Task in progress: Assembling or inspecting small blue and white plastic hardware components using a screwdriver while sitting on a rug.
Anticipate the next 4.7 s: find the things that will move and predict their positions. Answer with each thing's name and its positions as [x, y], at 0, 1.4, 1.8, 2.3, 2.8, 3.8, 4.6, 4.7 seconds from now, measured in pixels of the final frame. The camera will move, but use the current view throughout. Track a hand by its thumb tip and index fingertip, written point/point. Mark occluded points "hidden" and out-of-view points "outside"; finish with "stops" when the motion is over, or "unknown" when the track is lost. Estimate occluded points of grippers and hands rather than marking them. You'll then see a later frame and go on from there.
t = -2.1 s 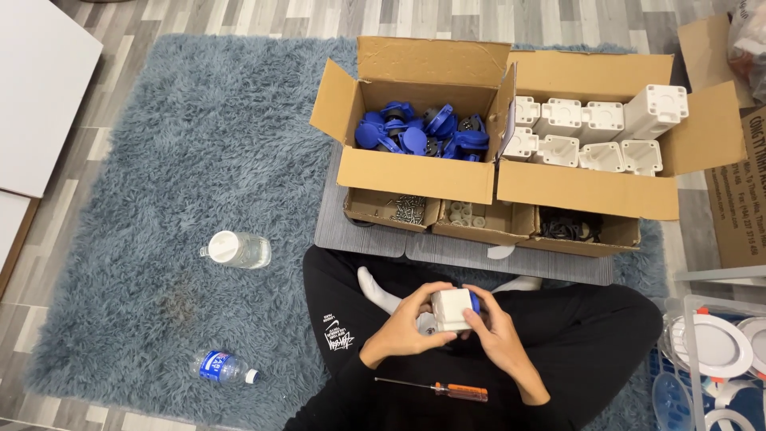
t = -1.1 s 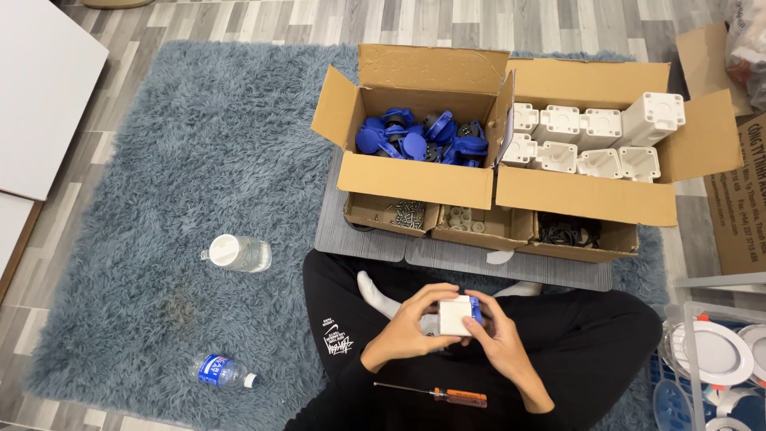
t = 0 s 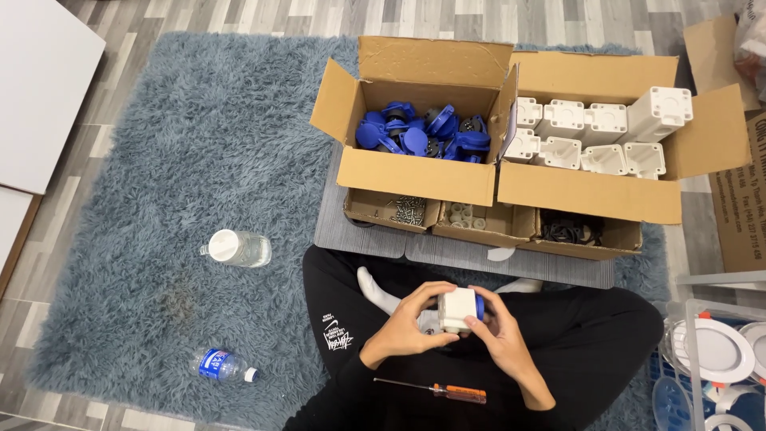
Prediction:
left hand: [453, 341]/[454, 290] [453, 324]/[454, 286] [452, 329]/[458, 292] [452, 331]/[454, 288] [452, 332]/[453, 285] [449, 322]/[448, 285] [451, 337]/[449, 284] [448, 321]/[450, 289]
right hand: [468, 321]/[469, 289] [461, 338]/[464, 292] [467, 319]/[467, 292] [462, 340]/[467, 295] [462, 333]/[470, 288] [458, 334]/[463, 293] [461, 329]/[466, 291] [458, 337]/[462, 292]

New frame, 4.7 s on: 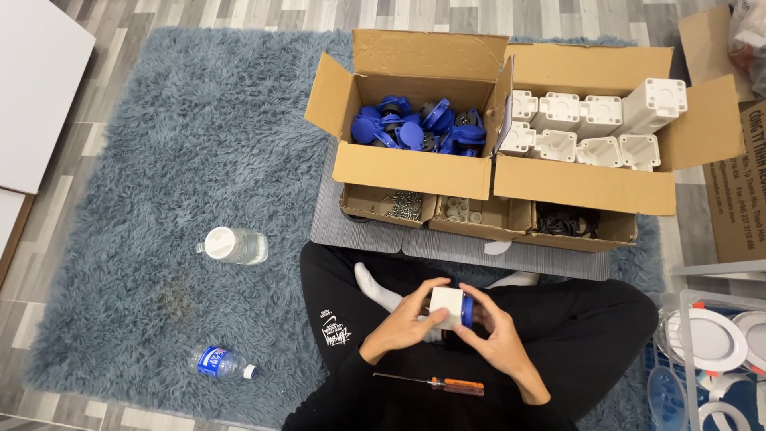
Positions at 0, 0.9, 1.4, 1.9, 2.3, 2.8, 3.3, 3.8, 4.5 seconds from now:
assembled white and blue socket: [450, 308] [459, 307] [460, 310] [487, 305] outside outside outside hidden hidden
blue flip-lid socket insert: [438, 115] [438, 115] [438, 115] hidden hidden hidden hidden hidden [429, 135]
left hand: [446, 315]/[448, 283] [454, 336]/[451, 284] [455, 333]/[457, 294] [463, 325]/[462, 275] [457, 331]/[462, 307] [457, 334]/[459, 314] [455, 335]/[459, 307] [447, 284]/[464, 253] [420, 141]/[430, 120]
right hand: [456, 330]/[460, 286] [462, 329]/[467, 287] [465, 338]/[467, 290] [484, 324]/[497, 286] [753, 427]/outside outside outside unknown

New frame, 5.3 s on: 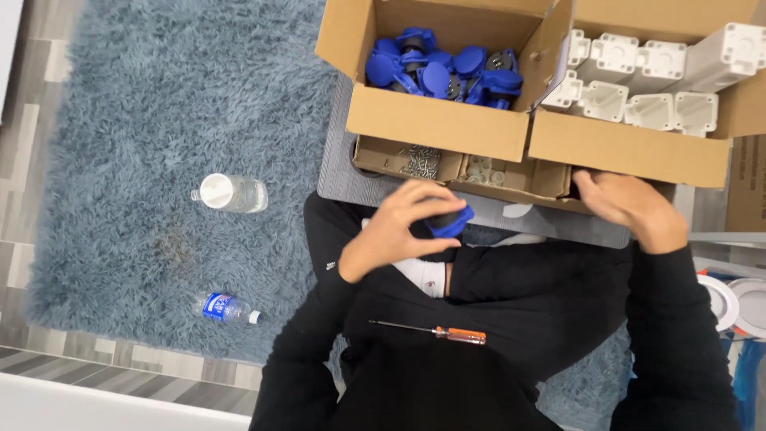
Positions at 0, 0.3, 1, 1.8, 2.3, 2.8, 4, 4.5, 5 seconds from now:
blue flip-lid socket insert: [449, 219] [449, 223] [467, 208] [475, 202] stops
black rubber gasket: hidden hidden [602, 209] [477, 231] [475, 209] stops
left hand: [454, 244]/[464, 205] [455, 245]/[464, 213] [465, 226]/[468, 196] [463, 226]/[469, 225] [461, 209]/[468, 213] [460, 207]/[467, 209] [460, 213]/[462, 215] [469, 222]/[460, 192] [470, 219]/[470, 187]
right hand: [586, 174]/[587, 179] [591, 172]/[591, 171] [617, 222]/[633, 210] [492, 224]/[492, 223] [484, 219]/[485, 215] [484, 214]/[484, 210] [486, 215]/[481, 215] [485, 218]/[479, 217] [490, 220]/[489, 216]

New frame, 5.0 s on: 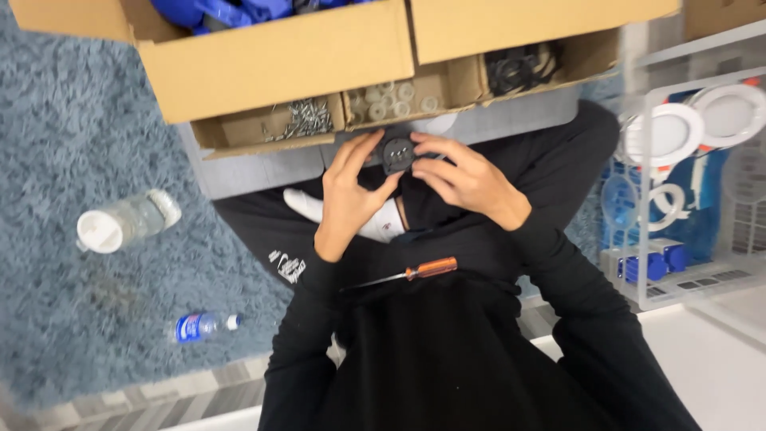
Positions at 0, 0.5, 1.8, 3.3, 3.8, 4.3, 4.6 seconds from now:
blue flip-lid socket insert: [397, 153] [394, 162] [361, 213] [395, 228] [395, 224] stops
black rubber gasket: [397, 153] [395, 161] [365, 211] hidden hidden hidden hidden
white plastic socket housing: hidden hidden [417, 196] [431, 197] [430, 200] stops
left hand: [397, 168]/[381, 132] [400, 182]/[384, 142] [357, 209]/[355, 180] [420, 239]/[403, 203] [425, 238]/[398, 203] [416, 231]/[399, 199] [409, 238]/[402, 205]
right hand: [416, 167]/[414, 163] outside [435, 183]/[413, 171] [428, 194]/[410, 173] [434, 201]/[415, 177] [430, 205]/[417, 184] [433, 210]/[418, 184]

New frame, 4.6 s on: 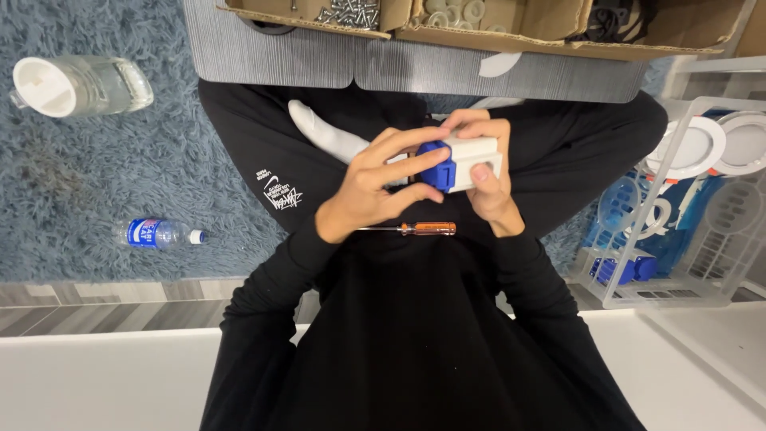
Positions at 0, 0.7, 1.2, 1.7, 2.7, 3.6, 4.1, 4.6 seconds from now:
blue flip-lid socket insert: [437, 166] [419, 190] [419, 183] [427, 165] [420, 143] [401, 147] [398, 143] [400, 167]
white plastic socket housing: [474, 162] [435, 160] [427, 151] [429, 130] [419, 114] [412, 122] [402, 118] [399, 138]
left hand: [443, 193]/[448, 153] [440, 231]/[450, 130] [445, 216]/[433, 131] [441, 188]/[430, 111] [439, 157]/[416, 101] [406, 157]/[407, 112] [404, 150]/[396, 109] [411, 183]/[385, 118]
right hand: [476, 168]/[463, 135] [465, 184]/[437, 150] [423, 213]/[430, 143] [425, 196]/[431, 125] [442, 158]/[421, 122] unknown

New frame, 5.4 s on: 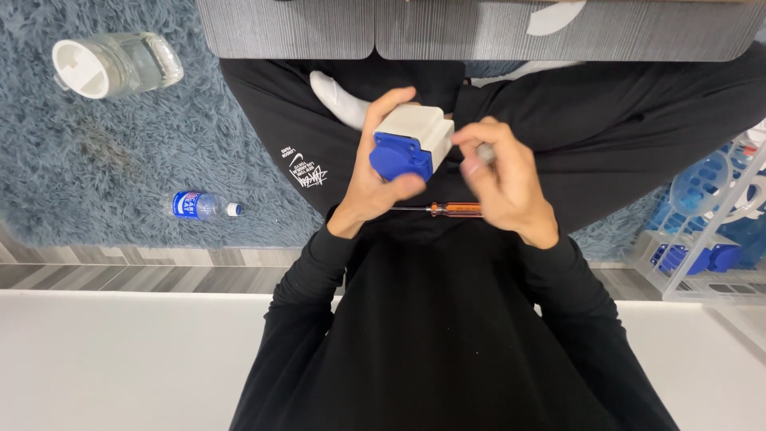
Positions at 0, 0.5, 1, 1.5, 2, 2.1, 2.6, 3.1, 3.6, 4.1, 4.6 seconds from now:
blue flip-lid socket insert: [399, 158] [415, 169] [429, 165] [424, 170] [370, 159] [378, 157] [406, 163] [421, 164] [419, 166] [420, 163] [413, 155]
black rubber gasket: hidden hidden hidden [441, 161] [365, 157] [376, 152] [404, 156] [422, 158] [424, 162] [421, 157] [413, 148]
white plastic socket housing: [420, 131] [434, 148] [454, 145] [462, 153] [454, 120] [458, 99] [468, 41] [475, 38] stops
left hand: [428, 182]/[408, 87] [450, 203]/[436, 115] [435, 182]/[439, 156] [432, 191]/[433, 163] [354, 168]/[348, 123] [354, 160]/[360, 115] [371, 164]/[400, 111] [403, 170]/[418, 118] [418, 171]/[422, 138] [414, 156]/[422, 132] [389, 135]/[410, 112]
right hand: [466, 155]/[452, 138] [425, 174]/[433, 132] [431, 163]/[444, 126] [430, 175]/[445, 130] [451, 141]/[466, 88] [448, 122]/[475, 67] [442, 76]/[512, 8] [443, 155]/[448, 129] [438, 155]/[446, 144] [440, 152]/[448, 142] [453, 145]/[442, 131]

